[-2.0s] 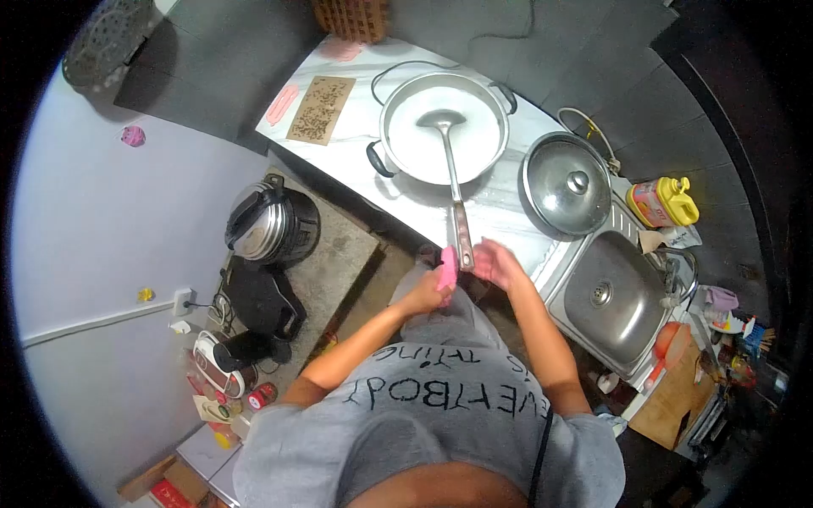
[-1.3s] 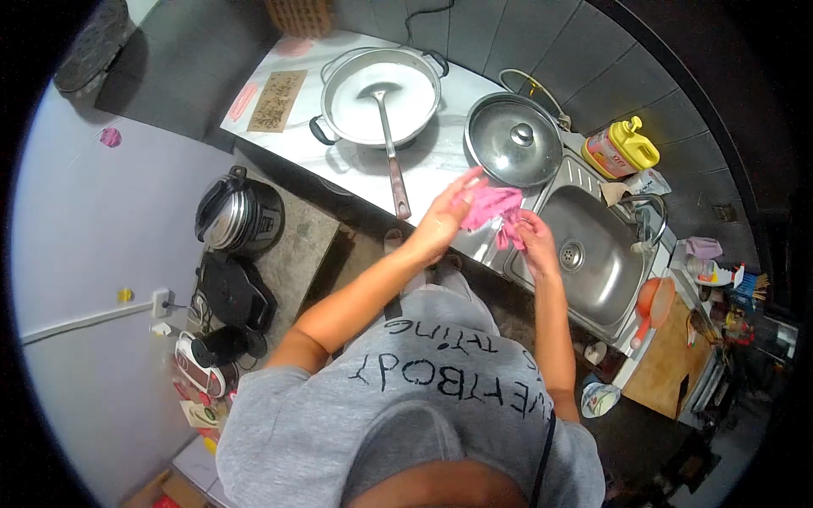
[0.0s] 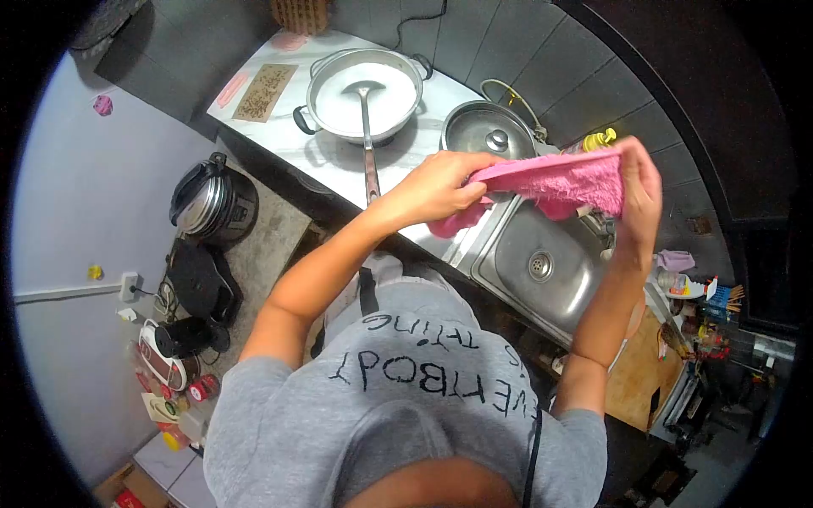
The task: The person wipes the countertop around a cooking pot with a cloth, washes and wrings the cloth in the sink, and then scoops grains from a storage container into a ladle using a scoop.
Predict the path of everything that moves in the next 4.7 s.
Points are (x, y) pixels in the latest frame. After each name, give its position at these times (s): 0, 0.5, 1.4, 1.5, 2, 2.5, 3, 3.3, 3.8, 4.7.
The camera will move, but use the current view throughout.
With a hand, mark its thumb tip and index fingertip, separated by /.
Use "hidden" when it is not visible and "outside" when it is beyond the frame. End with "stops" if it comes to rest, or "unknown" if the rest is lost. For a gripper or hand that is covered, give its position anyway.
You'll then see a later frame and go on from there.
pink cloth: (549, 180) (527, 151) (351, 62) (330, 15) (346, 27) (347, 47) (354, 54) (362, 55) (346, 51) (354, 68)
black power cord: (400, 28) (400, 28) (400, 28) (400, 28) (400, 28) (388, 28) (412, 46) (401, 40) (389, 30) (403, 40)
left hand: (484, 185)/(503, 166) (424, 76)/(477, 103) (261, 42)/(267, 23) (247, 10)/outside (298, 13)/(299, 10) (324, 44)/(333, 37) (337, 46)/(344, 42) (346, 43)/(351, 39) (329, 23)/(329, 34) (330, 70)/(339, 60)
right hand: (626, 147)/(607, 153) (667, 158)/(635, 137) (420, 18)/(425, 16) outside (377, 3)/(378, 2) (384, 43)/(379, 37) (389, 59)/(391, 60) (376, 57)/(375, 58) (369, 36)/(367, 37) (373, 56)/(371, 53)

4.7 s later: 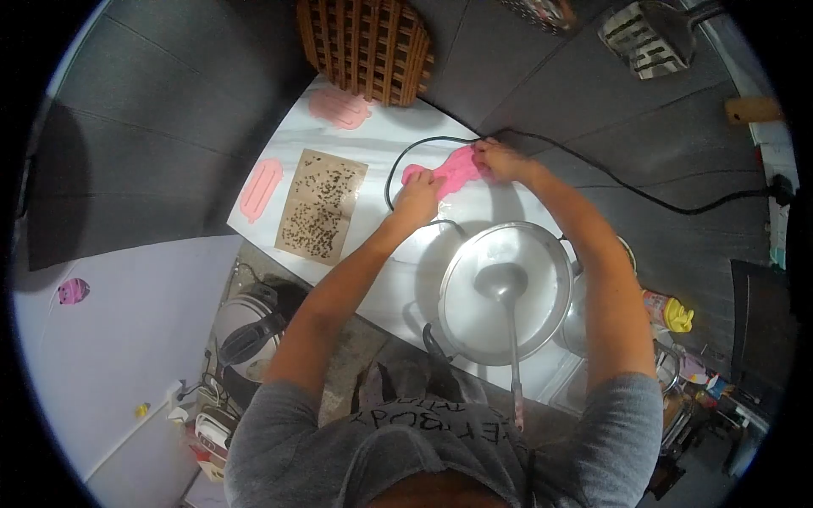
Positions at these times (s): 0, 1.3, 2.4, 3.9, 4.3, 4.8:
pink cloth: (451, 170) (470, 187) (467, 191) (467, 191) (473, 187) (474, 186)
steel cooking pot with black handles: (504, 292) (504, 292) (536, 317) (504, 298) stops
left hand: (432, 195)/(444, 178) (420, 222)/(428, 208) (473, 376)/(468, 377) (417, 342)/(424, 346) (446, 214)/(446, 200) (440, 203)/(437, 196)
right hand: (489, 172)/(488, 169) (543, 193)/(532, 186) (610, 258)/(608, 250) (575, 242)/(575, 234) (517, 206)/(506, 191) (512, 196)/(507, 184)

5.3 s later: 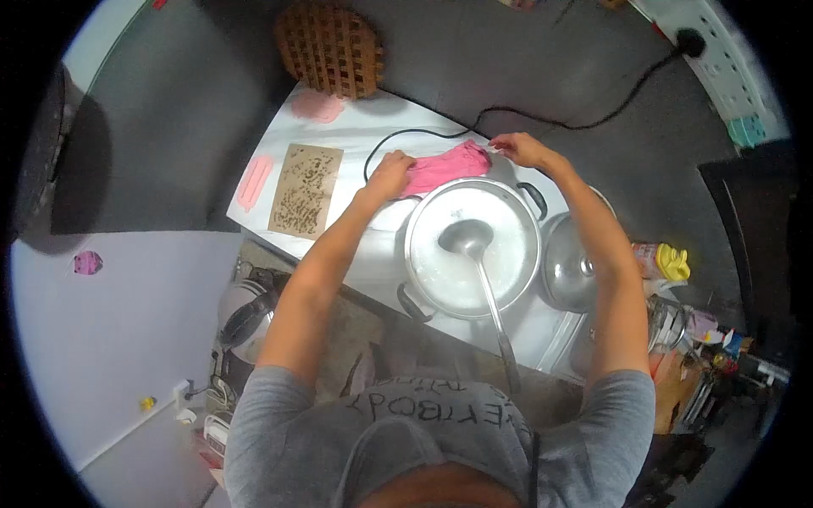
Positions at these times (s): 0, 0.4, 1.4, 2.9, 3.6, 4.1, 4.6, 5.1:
pink cloth: (446, 166) (447, 162) (474, 166) (497, 185) (504, 220) (515, 264) (519, 306) (508, 293)
left hand: (408, 177)/(414, 163) (399, 192)/(405, 183) (428, 178)/(432, 173) (437, 155)/(452, 149) (374, 335)/(380, 324) (424, 395)/(431, 388) (433, 384)/(442, 378) (427, 382)/(434, 376)
right hand: (501, 152)/(491, 143) (514, 169)/(497, 158) (511, 173)/(511, 172) (515, 220)/(514, 218) (509, 262)/(513, 247) (525, 314)/(523, 298) (541, 322)/(537, 326) (512, 311)/(518, 294)

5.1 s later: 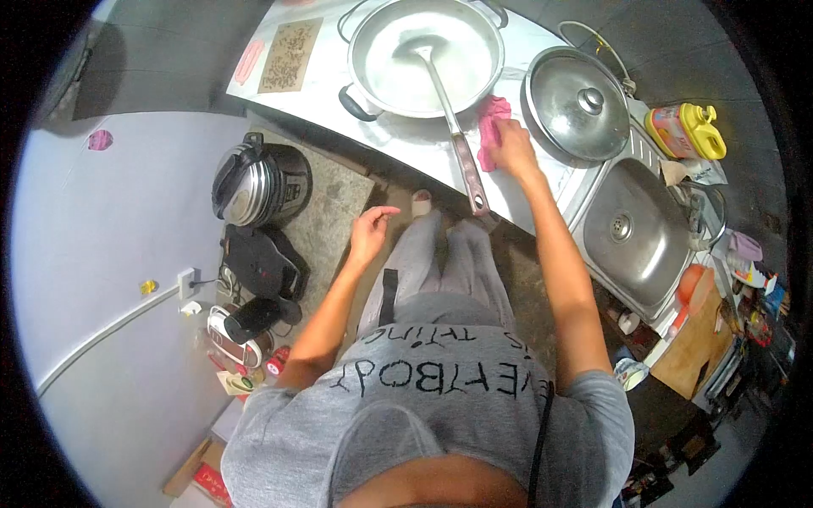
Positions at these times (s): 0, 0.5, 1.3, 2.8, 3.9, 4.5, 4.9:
pink cloth: (492, 127) (480, 136) (435, 131) (443, 139) (445, 131) (587, 216) (642, 253)
left hand: (386, 216)/(395, 211) (426, 186)/(436, 176) (397, 129)/(392, 124) (413, 150)/(413, 142) (421, 142)/(403, 126) (573, 223)/(571, 210) (635, 256)/(637, 249)
right hand: (490, 136)/(497, 120) (484, 155)/(475, 148) (467, 147)/(470, 128) (483, 149)/(485, 131) (471, 134)/(484, 120) (610, 218)/(606, 203) (652, 247)/(649, 240)

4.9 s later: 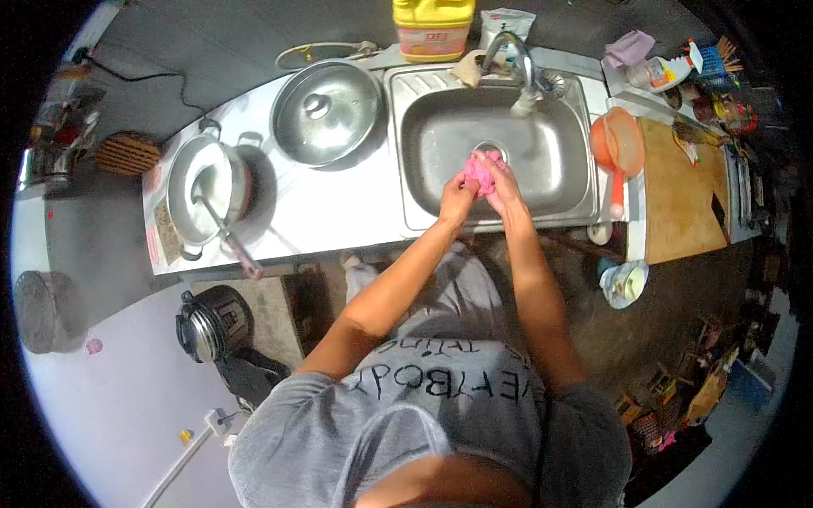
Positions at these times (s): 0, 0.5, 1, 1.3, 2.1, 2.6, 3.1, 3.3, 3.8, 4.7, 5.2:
pink cloth: (480, 173) (510, 166) (510, 151) (509, 153) (499, 155) (465, 154) (461, 161) (456, 165) (412, 200) (275, 226) (233, 246)
left hand: (474, 182)/(477, 173) (512, 142)/(526, 150) (526, 169)/(514, 168) (525, 172)/(519, 176) (496, 163)/(492, 166) (471, 170)/(458, 161) (434, 153)/(436, 168) (424, 159)/(429, 171) (358, 207)/(364, 205) (280, 253)/(276, 240) (235, 255)/(222, 250)
right hand: (480, 158)/(478, 153) (503, 153)/(493, 149) (491, 136)/(483, 142) (488, 121)/(494, 140) (496, 131)/(492, 142) (483, 150)/(483, 140) (488, 159)/(486, 151) (497, 162)/(490, 159) (456, 165)/(461, 166) (287, 238)/(273, 224) (252, 260)/(239, 249)

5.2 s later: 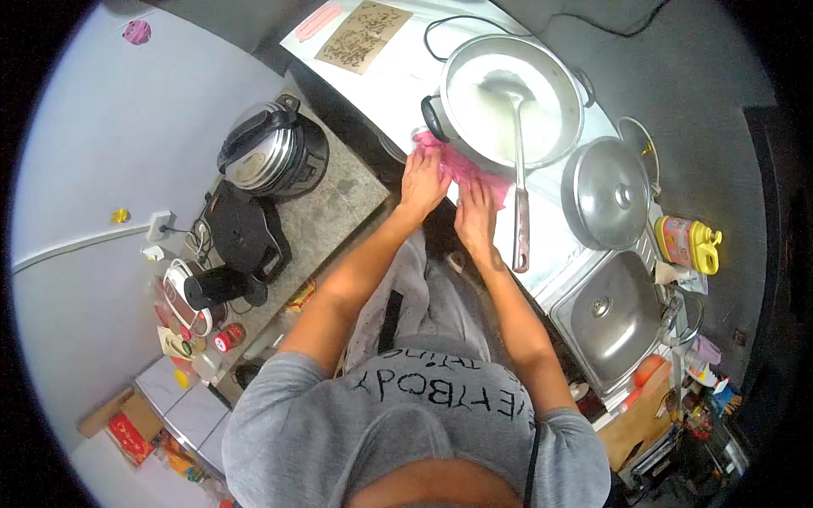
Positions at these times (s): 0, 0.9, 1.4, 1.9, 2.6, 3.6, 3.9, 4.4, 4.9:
pink cloth: (460, 166) (443, 86) (440, 84) (432, 125) (540, 186) (571, 112) (566, 87) (552, 71) (552, 56)
left hand: (445, 171)/(439, 150) (444, 84)/(452, 60) (435, 101)/(451, 81) (446, 152)/(453, 139) (531, 213)/(548, 197) (399, 181)/(414, 174) (362, 112)/(371, 106) (462, 19)/(469, 18) (543, 68)/(559, 65)
right hand: (463, 202)/(465, 180) (420, 177)/(417, 150) (420, 189)/(414, 173) (446, 188)/(451, 171) (528, 217)/(546, 205) (556, 116)/(563, 114) (561, 82)/(564, 77) (561, 80)/(556, 76) (594, 90)/(585, 81)

